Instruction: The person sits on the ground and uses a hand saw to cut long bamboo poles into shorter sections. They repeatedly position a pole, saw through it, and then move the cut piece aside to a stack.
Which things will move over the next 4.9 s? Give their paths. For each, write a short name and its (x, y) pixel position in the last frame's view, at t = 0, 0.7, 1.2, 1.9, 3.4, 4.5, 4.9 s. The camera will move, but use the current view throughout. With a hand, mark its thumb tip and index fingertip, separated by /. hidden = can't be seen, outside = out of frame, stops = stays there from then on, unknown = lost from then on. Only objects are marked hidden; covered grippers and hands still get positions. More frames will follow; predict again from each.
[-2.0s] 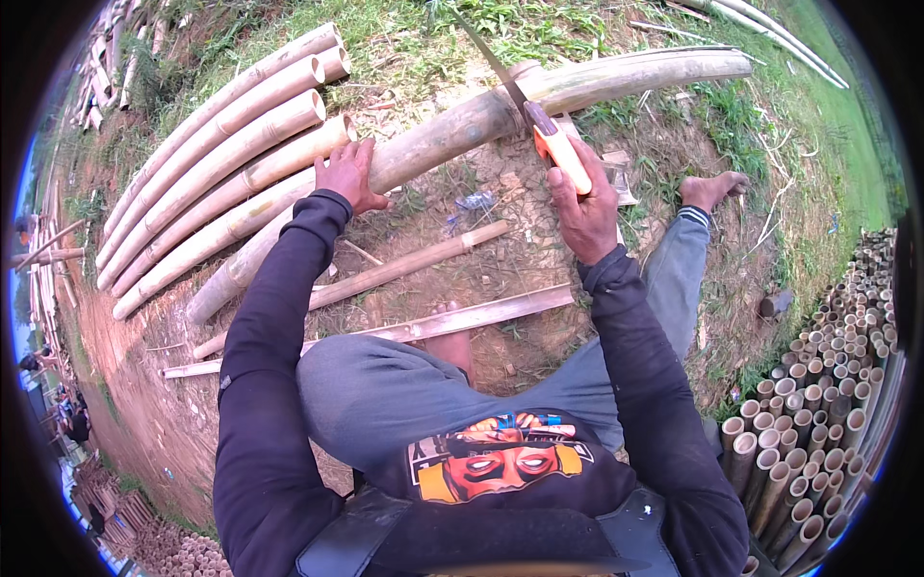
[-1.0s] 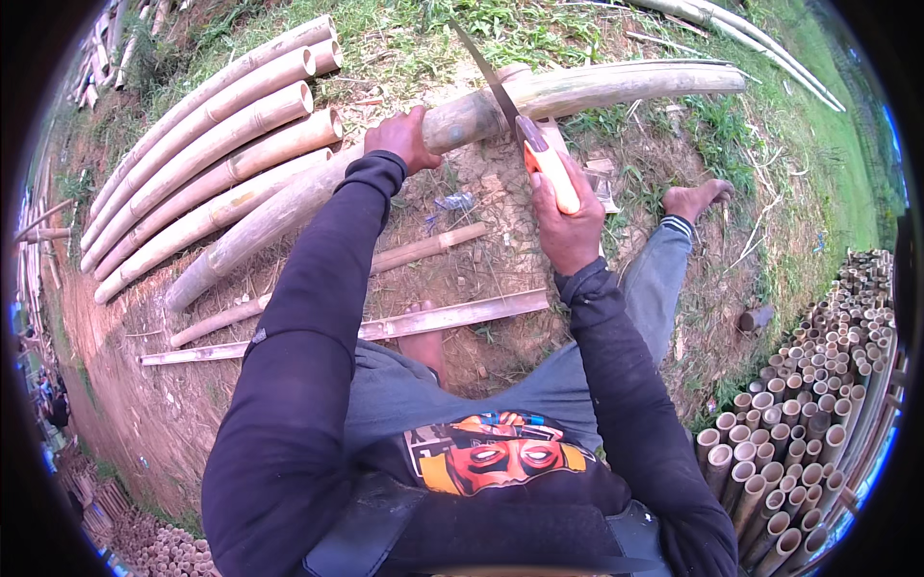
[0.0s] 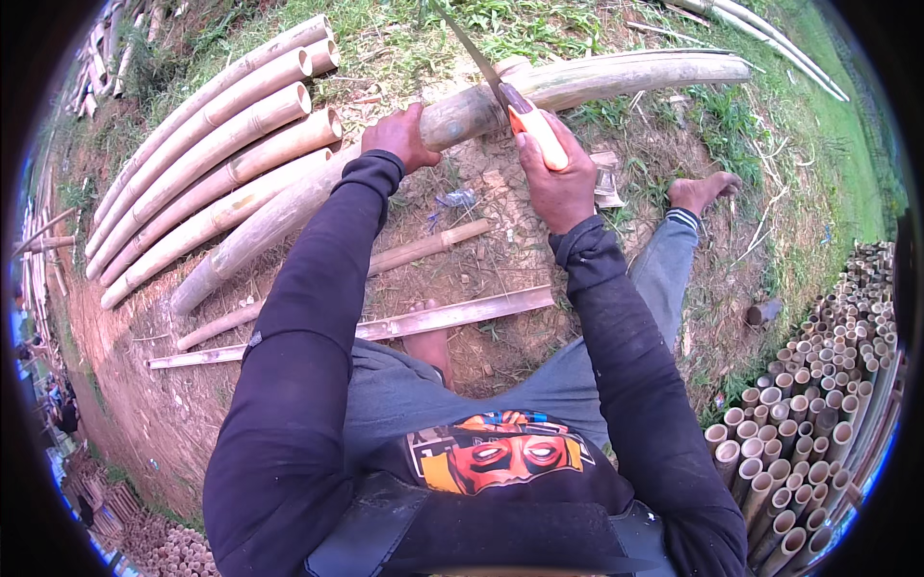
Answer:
hand saw with orange handle: (510, 98) (566, 235) (560, 217) (537, 167) (553, 224) (494, 81) (570, 221)
right hand: (528, 157)/(545, 130) (580, 291)/(600, 255) (574, 275)/(593, 241) (555, 215)/(571, 184) (566, 266)/(589, 223) (513, 106)/(532, 108) (590, 290)/(600, 270)

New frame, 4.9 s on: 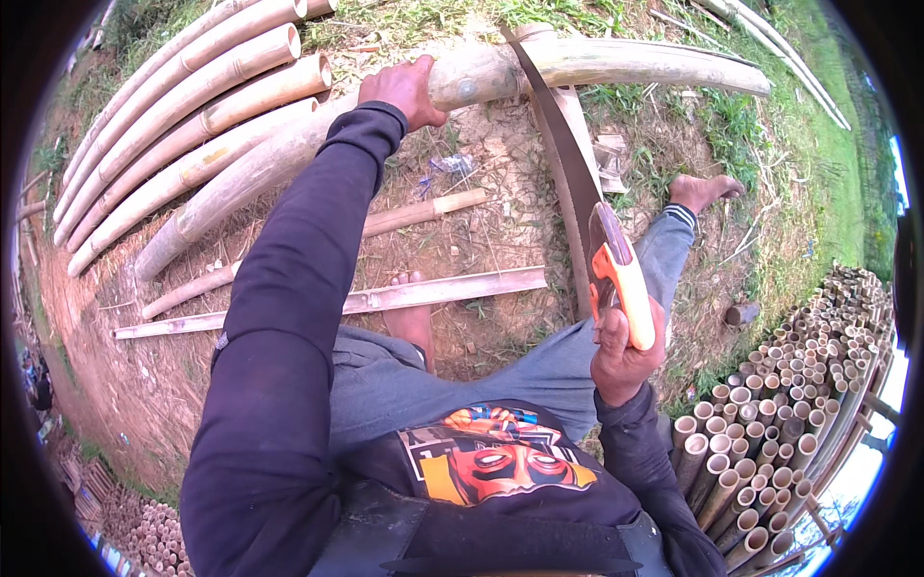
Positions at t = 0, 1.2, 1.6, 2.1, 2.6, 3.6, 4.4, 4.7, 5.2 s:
hand saw with orange handle: (591, 209) (559, 114) (583, 227) (576, 204) (568, 154) (536, 70) (572, 198) (540, 83) (527, 50)
right hand: (604, 285)/(616, 266) (571, 180)/(587, 163) (588, 297)/(601, 277) (583, 281)/(597, 261) (576, 236)/(589, 220) (550, 150)/(566, 139) (582, 262)/(594, 247) (556, 153)/(569, 143) (542, 119)/(561, 111)

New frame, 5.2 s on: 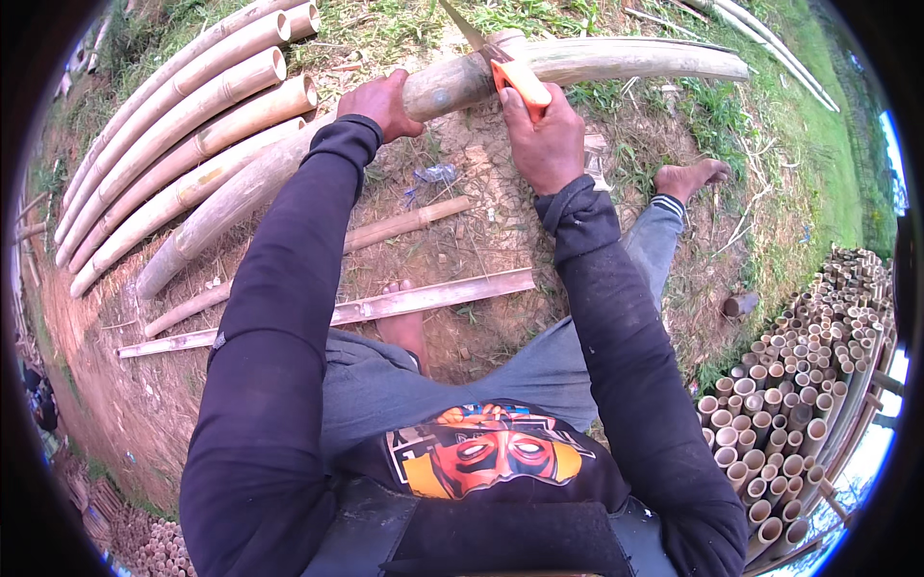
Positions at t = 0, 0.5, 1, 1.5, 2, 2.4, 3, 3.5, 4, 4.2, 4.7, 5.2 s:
hand saw with orange handle: (494, 56) (495, 62) (493, 55) (499, 66) (517, 107) (595, 108) (622, 116) (594, 65) (590, 57) (628, 172) (612, 109) (644, 212)
long thick bamboo pole: (426, 92) (426, 91) (426, 92) (426, 92) (426, 92) (498, 78) (502, 68) stops
left hand: (416, 130)/(400, 77) (416, 129)/(400, 78) (420, 126)/(400, 78) (419, 126)/(400, 78) (419, 126)/(399, 84) (483, 113)/(478, 56) (493, 100)/(476, 50) stops
right hand: (512, 121)/(532, 112) (518, 123)/(534, 115) (512, 126)/(529, 119) (520, 136)/(536, 129) (537, 183)/(550, 172) (602, 178)/(614, 165) (639, 175)/(651, 161) (605, 118)/(612, 121) (601, 101)/(609, 108) (637, 236)/(642, 230) (622, 160)/(630, 163) (653, 293)/(659, 280)

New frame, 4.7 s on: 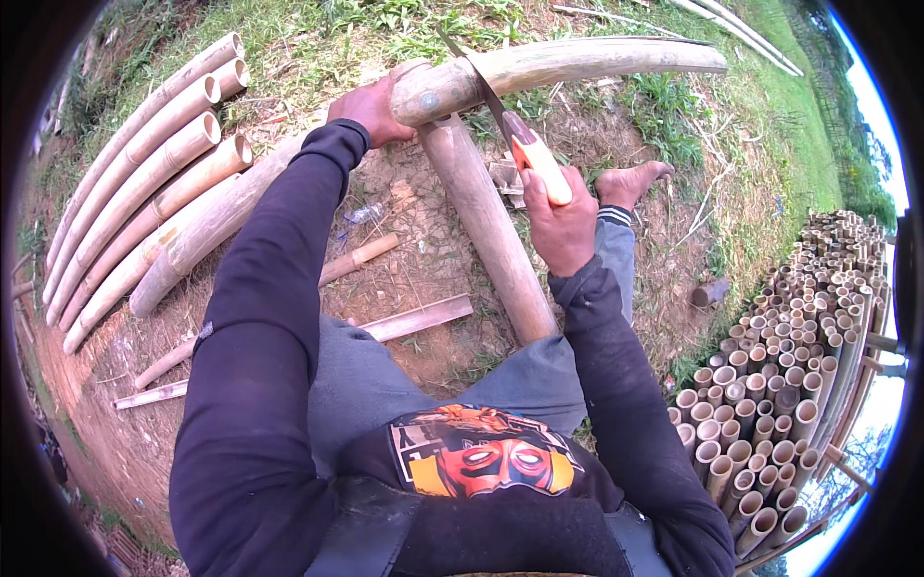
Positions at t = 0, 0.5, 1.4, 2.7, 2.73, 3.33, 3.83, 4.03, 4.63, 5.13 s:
hand saw with orange handle: (513, 127) (565, 228) (541, 150) (490, 79) (493, 85) (506, 106) (490, 81) (558, 216) (560, 223) (558, 224)
right hand: (527, 180)/(540, 180) (582, 311)/(590, 296) (577, 226)/(578, 219) (516, 127)/(527, 132) (509, 118)/(522, 124) (525, 158)/(532, 158) (506, 119)/(518, 123) (578, 281)/(583, 276) (577, 287)/(584, 282) (580, 290)/(587, 285)

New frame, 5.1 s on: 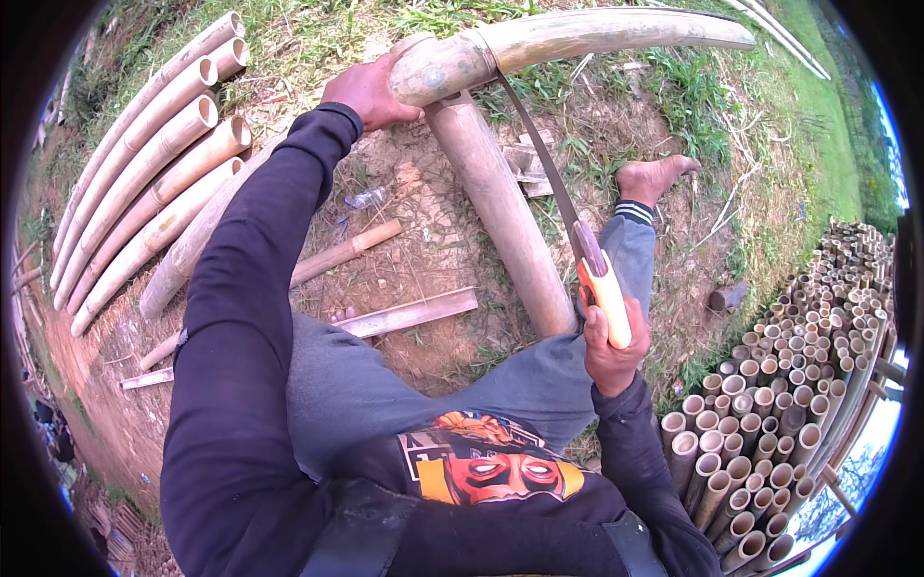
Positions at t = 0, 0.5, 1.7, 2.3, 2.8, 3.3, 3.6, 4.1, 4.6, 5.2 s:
hand saw with orange handle: (573, 224) (570, 213) (551, 157) (511, 79) (526, 105) (540, 137) (547, 154) (533, 127) (531, 152) (602, 150)
long thick bamboo pole: (413, 76) (412, 78) (411, 79) (409, 75) (412, 75) (412, 78) (411, 75) (406, 81) (395, 82) (389, 86)
left hand: (413, 116)/(395, 61) (413, 114)/(395, 59) (412, 117)/(394, 59) (411, 114)/(388, 56) (412, 116)/(387, 58) (413, 113)/(394, 54) (415, 115)/(391, 58) (414, 114)/(387, 55) (411, 118)/(387, 60) (405, 120)/(377, 66)
right hand: (592, 300)/(601, 294) (589, 290)/(597, 279) (566, 217)/(574, 209) (526, 121)/(539, 129) (540, 151)/(551, 154) (560, 185)/(567, 184) (567, 218)/(572, 210) (553, 180)/(554, 174) (559, 204)/(557, 199) (534, 164)/(568, 155)

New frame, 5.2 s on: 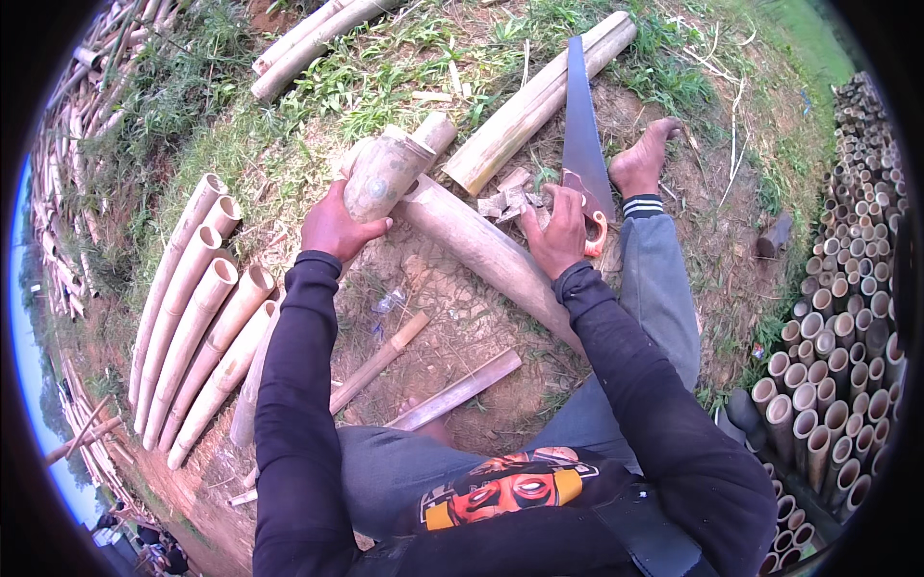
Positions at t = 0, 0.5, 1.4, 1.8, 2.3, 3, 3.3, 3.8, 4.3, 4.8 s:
long thick bamboo pole: (365, 193) (373, 195) (319, 268) (306, 300) (323, 283) (318, 287) (315, 301) (469, 168) (808, 391) hidden
short split bamboo piece: (537, 104) (543, 77) (751, 420) hidden hidden hidden hidden hidden hidden hidden
left hand: (385, 226)/(342, 185) (390, 228)/(349, 188) (333, 286)/(292, 252) (313, 389)/(281, 388) (259, 392)/(289, 382) (250, 365)/(275, 351) (246, 391)/(261, 366) (200, 365)/(214, 312) (224, 400)/(292, 250) unknown
right hand: (521, 209)/(549, 184) (476, 117)/(503, 133) (741, 348)/(722, 330) unknown

